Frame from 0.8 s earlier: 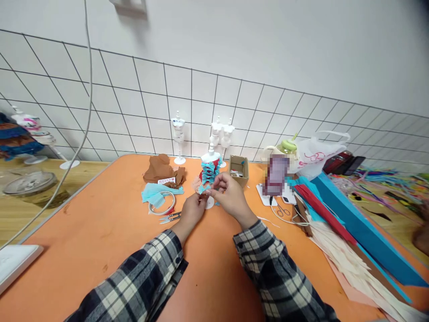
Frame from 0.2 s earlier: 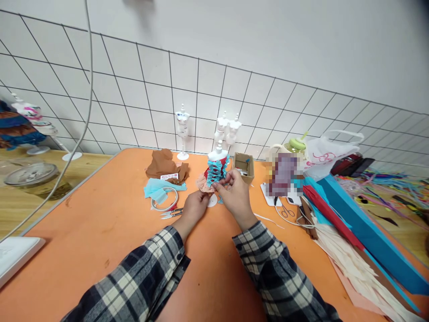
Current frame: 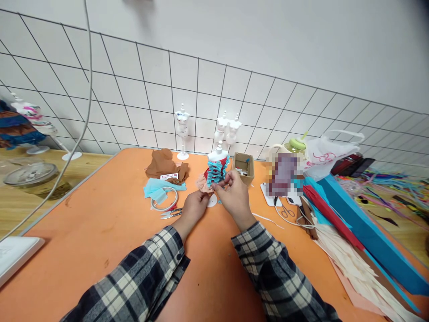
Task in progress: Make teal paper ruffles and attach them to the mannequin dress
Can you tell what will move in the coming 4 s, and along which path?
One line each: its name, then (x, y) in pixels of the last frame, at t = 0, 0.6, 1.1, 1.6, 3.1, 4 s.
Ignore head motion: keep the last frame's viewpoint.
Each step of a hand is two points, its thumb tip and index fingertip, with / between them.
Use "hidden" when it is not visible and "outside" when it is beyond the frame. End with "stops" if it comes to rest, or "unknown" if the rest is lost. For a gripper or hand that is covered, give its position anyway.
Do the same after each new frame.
left hand: (208, 195)/(211, 196) (208, 196)/(212, 199) (208, 196)/(212, 198) (208, 197)/(207, 189) (183, 226)/(189, 225) (195, 242)/(198, 246)
right hand: (215, 184)/(225, 183) (217, 189)/(220, 188) (217, 199)/(208, 186) (233, 201)/(227, 193) (265, 239)/(265, 243) (201, 242)/(202, 241)

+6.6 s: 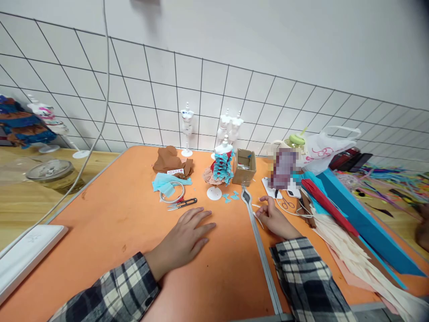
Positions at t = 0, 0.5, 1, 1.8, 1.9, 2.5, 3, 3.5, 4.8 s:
tiny white tape piece: hidden hidden hidden (202, 224) (203, 224) (206, 226) (207, 228) (213, 223) (205, 231)
left hand: (204, 238)/(216, 226) (203, 237)/(216, 228) (202, 220)/(208, 226) (202, 222)/(204, 230) (202, 222)/(204, 230) (205, 226)/(207, 233) (207, 228)/(209, 234) (206, 226)/(206, 225) (204, 232)/(206, 237)
right hand: (256, 213)/(257, 202) (252, 219)/(251, 207) (220, 224)/(210, 213) (219, 231)/(204, 220) (218, 231)/(203, 221) (212, 226)/(208, 223) (210, 228)/(209, 228) (216, 223)/(215, 224) (210, 231)/(206, 230)

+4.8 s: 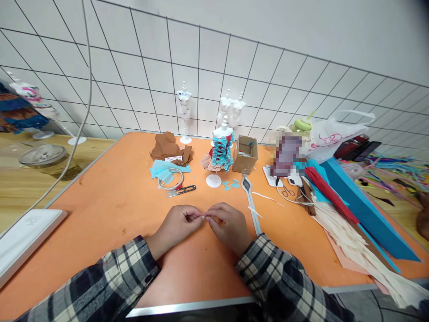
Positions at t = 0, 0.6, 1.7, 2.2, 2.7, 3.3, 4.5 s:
tiny white tape piece: (204, 216) (207, 216) (205, 218) (218, 205) hidden hidden hidden
left hand: (202, 218)/(204, 223) (205, 218)/(206, 222) (204, 222)/(203, 226) (207, 220)/(207, 222) (208, 220)/(213, 211) (207, 218)/(207, 220) (205, 210)/(207, 213)
right hand: (208, 217)/(205, 216) (210, 216)/(210, 217) (209, 220)/(209, 220) (222, 204)/(223, 205) (258, 142)/(255, 145) (252, 148)/(246, 147) (206, 208)/(204, 208)

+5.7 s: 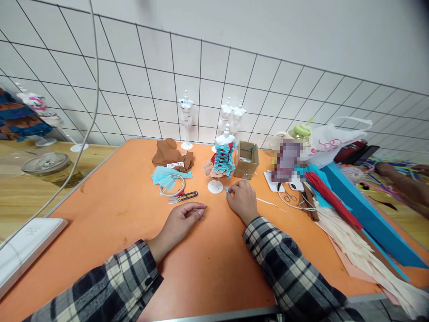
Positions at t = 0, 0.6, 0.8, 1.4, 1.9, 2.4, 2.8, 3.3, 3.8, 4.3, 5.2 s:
small teal paper piece: (227, 190) (227, 190) (225, 191) (206, 212) (205, 215) (206, 216) (207, 214) (206, 210) (207, 211) (206, 213) (201, 219)
left hand: (204, 212)/(206, 208) (206, 212)/(206, 211) (206, 213)/(207, 211) (207, 221)/(207, 220) (208, 218)/(208, 221) (208, 219)/(209, 224) (210, 220)/(210, 222) (206, 212)/(205, 211) (205, 210)/(203, 211) (207, 214)/(205, 217) (203, 229)/(206, 221)
right hand: (230, 192)/(230, 193) (231, 192)/(232, 193) (231, 194)/(230, 195) (211, 214)/(209, 214) (212, 218)/(209, 216) (211, 217)/(210, 217) (213, 217)/(212, 217) (212, 213)/(211, 213) (211, 214)/(210, 209) (210, 214)/(208, 206) (206, 220)/(205, 219)

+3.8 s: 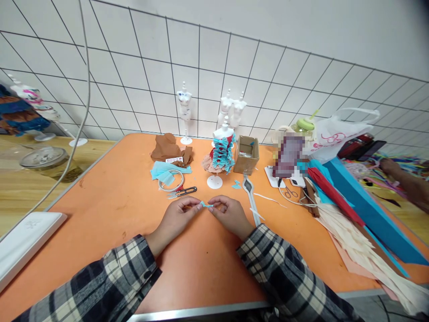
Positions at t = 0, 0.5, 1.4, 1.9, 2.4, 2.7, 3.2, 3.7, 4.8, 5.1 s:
small teal paper piece: (206, 206) (204, 209) (199, 215) (200, 215) (205, 212) (204, 210) (204, 211) (203, 204) (204, 207) (204, 207)
left hand: (203, 205)/(202, 206) (206, 209)/(204, 212) (201, 224)/(204, 216) (204, 215)/(206, 214) (204, 215)/(206, 206) (202, 211)/(203, 210) (203, 211)/(203, 213) (201, 205)/(201, 205) (204, 208)/(201, 211) (203, 208)/(200, 212)
right hand: (210, 209)/(209, 204) (209, 209)/(207, 201) (204, 215)/(203, 214) (205, 214)/(204, 213) (209, 214)/(209, 216) (208, 211)/(210, 212) (207, 214)/(206, 205) (206, 208)/(209, 206) (208, 208)/(206, 205) (210, 207)/(209, 202)

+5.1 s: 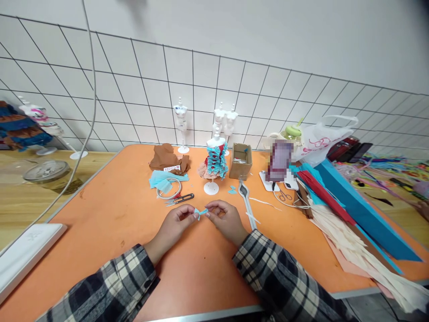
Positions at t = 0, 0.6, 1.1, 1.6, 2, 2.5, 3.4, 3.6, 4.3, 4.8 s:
left hand: (200, 214)/(197, 218) (201, 217)/(202, 203) (199, 215)/(199, 212) (198, 211)/(202, 210) (199, 211)/(205, 211) (199, 212)/(201, 211) (203, 217)/(203, 218) (200, 212)/(199, 213) (203, 215)/(201, 216) (204, 217)/(203, 220)

